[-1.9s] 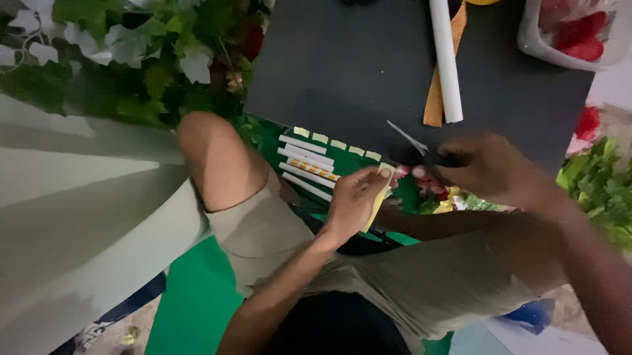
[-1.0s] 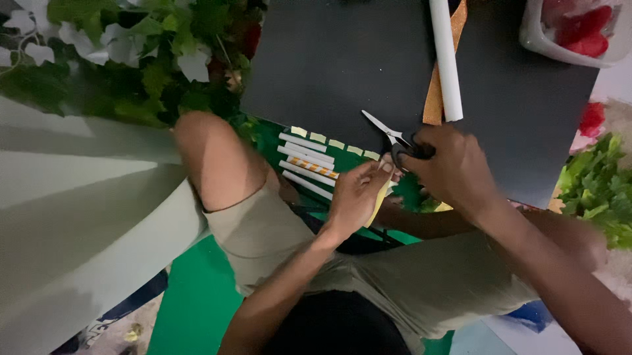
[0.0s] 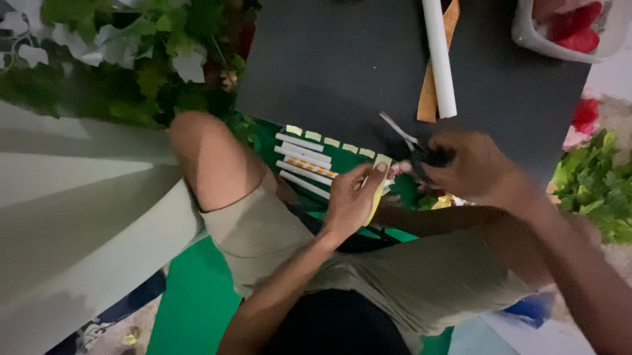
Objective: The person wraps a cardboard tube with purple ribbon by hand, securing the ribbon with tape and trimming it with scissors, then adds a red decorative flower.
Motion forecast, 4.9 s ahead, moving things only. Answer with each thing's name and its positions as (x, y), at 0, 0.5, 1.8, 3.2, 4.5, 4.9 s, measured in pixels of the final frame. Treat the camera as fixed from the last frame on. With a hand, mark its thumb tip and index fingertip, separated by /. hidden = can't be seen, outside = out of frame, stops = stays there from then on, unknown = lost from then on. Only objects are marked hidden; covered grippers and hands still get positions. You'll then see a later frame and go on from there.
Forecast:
black-handled scissors: (415, 146) (426, 186) (419, 182) (423, 151) (415, 142) (415, 142)
yellow tape roll: (375, 198) (375, 199) (371, 200) (394, 199) (394, 200) (391, 205)
left hand: (381, 170)/(388, 184) (381, 172)/(394, 174) (379, 174)/(388, 170) (401, 173)/(410, 177) (403, 169)/(406, 170) (402, 177)/(403, 184)
right hand: (424, 165)/(445, 168) (416, 199)/(467, 208) (407, 193)/(456, 195) (429, 164)/(451, 175) (424, 153)/(438, 162) (425, 162)/(436, 156)

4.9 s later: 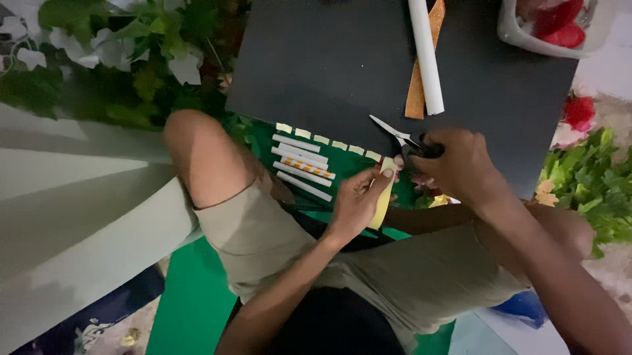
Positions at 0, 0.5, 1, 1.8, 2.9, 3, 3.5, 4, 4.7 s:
black-handled scissors: (406, 140) (438, 186) (427, 186) (423, 182) (446, 157) (441, 155) (416, 145) (416, 142) (425, 149)
yellow tape roll: (381, 202) (381, 201) (380, 201) (380, 200) (401, 201) (401, 200) (399, 201) (398, 202) (396, 206)
left hand: (391, 174)/(393, 181) (388, 178)/(400, 174) (388, 172)/(401, 178) (388, 171)/(401, 174) (411, 172)/(416, 187) (411, 173)/(422, 174) (404, 174)/(407, 180) (412, 171)/(414, 176) (415, 170)/(412, 176)
right hand: (416, 159)/(427, 154) (441, 197)/(448, 212) (416, 198)/(467, 207) (413, 196)/(461, 208) (443, 175)/(478, 183) (450, 169)/(467, 183) (421, 162)/(434, 150) (420, 160)/(434, 147) (433, 162)/(443, 155)

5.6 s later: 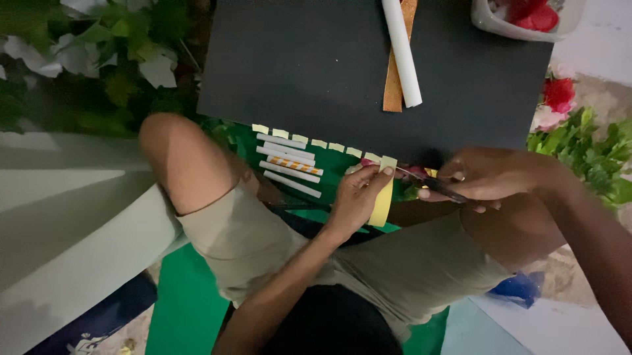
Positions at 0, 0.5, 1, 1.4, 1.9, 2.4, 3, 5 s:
black-handled scissors: (425, 181) (417, 178) (420, 179) (422, 190) (492, 112) (481, 98) (482, 63) (482, 63)
yellow tape roll: (381, 200) (380, 201) (379, 208) (363, 239) (259, 84) (264, 40) (248, 50) (248, 50)
white cardboard tube: (401, 42) (401, 42) (401, 42) (401, 42) (401, 42) (401, 42) (393, 22) (296, 87)
left hand: (390, 174)/(398, 180) (389, 172)/(400, 176) (389, 177)/(400, 184) (376, 204)/(385, 218) (282, 76)/(265, 42) (294, 36)/outside (384, 17)/(362, 33) outside/(348, 49)
right hand: (417, 198)/(466, 203) (413, 193)/(465, 199) (432, 190)/(469, 194) (409, 208)/(474, 202) (462, 136)/(493, 141) (446, 138)/(480, 135) (393, 84)/(410, 88) unknown

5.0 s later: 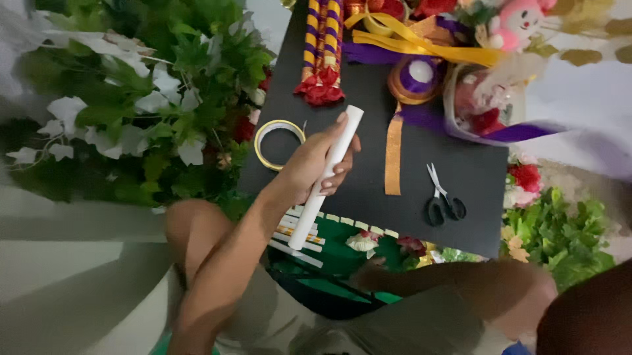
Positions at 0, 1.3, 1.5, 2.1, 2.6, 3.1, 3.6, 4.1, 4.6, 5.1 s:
white cardboard tube: (326, 177) (369, 200) (373, 202) (382, 210) (387, 214) (374, 207) (371, 209) (379, 212) (373, 208) (370, 207)
purple ribbon strip: hidden (402, 210) (400, 209) (403, 222) (406, 226) (405, 212) (395, 214) (393, 223) stops
left hand: (342, 117)/(360, 150) (388, 164)/(382, 193) (396, 172)/(397, 196) (398, 178)/(395, 207) (402, 183)/(401, 212) (380, 166)/(388, 200) (394, 171)/(398, 192) (413, 185)/(401, 209) (398, 178)/(389, 203) (397, 181)/(391, 203)

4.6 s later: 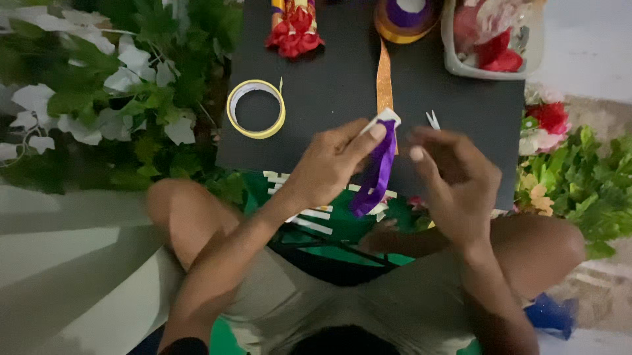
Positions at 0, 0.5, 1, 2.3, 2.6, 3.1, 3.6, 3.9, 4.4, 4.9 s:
purple ribbon strip: (377, 176) (377, 178) (377, 184) (375, 185) (377, 184) (379, 182) (380, 182) (380, 180) (381, 173) (393, 179)
small piece of yellow tape: (391, 194) (389, 198) (426, 203) (397, 137) (398, 136) (388, 125) (391, 125) (391, 123) (382, 107) (383, 105)
left hand: (377, 128)/(374, 159) (376, 131)/(376, 159) (383, 150)/(378, 163) (388, 152)/(404, 130) (387, 150)/(404, 133) (384, 149)/(365, 158) (385, 148)/(374, 152) (386, 142)/(380, 156) (375, 117)/(375, 160) (370, 104)/(371, 159)
right hand: (413, 150)/(414, 138) (392, 199)/(390, 200) (424, 205)/(420, 206) (400, 150)/(404, 145) (403, 150)/(405, 130) (401, 138)/(398, 127) (393, 130)/(390, 133) (398, 128)/(395, 125) (372, 138)/(381, 140) (378, 129)/(381, 139)

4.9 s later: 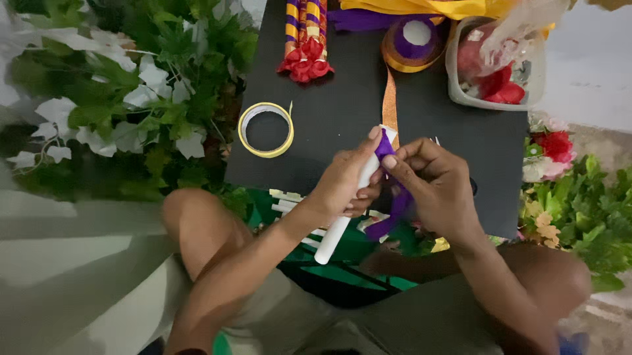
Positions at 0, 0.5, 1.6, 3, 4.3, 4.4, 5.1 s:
white cardboard tube: (355, 195) (357, 202) (364, 192) (366, 188) (371, 190) (372, 187) (371, 184)
small piece of yellow tape: (388, 131) (392, 136) (394, 130) (399, 126) (401, 122) (406, 123) (402, 117)
left hand: (376, 130)/(376, 182) (376, 131)/(373, 186) (381, 136)/(375, 191) (382, 140)/(381, 191) (376, 134)/(377, 186) (379, 135)/(391, 183) (376, 128)/(376, 183)
right hand: (383, 154)/(386, 163) (385, 158)/(389, 165) (391, 160)/(389, 155) stops

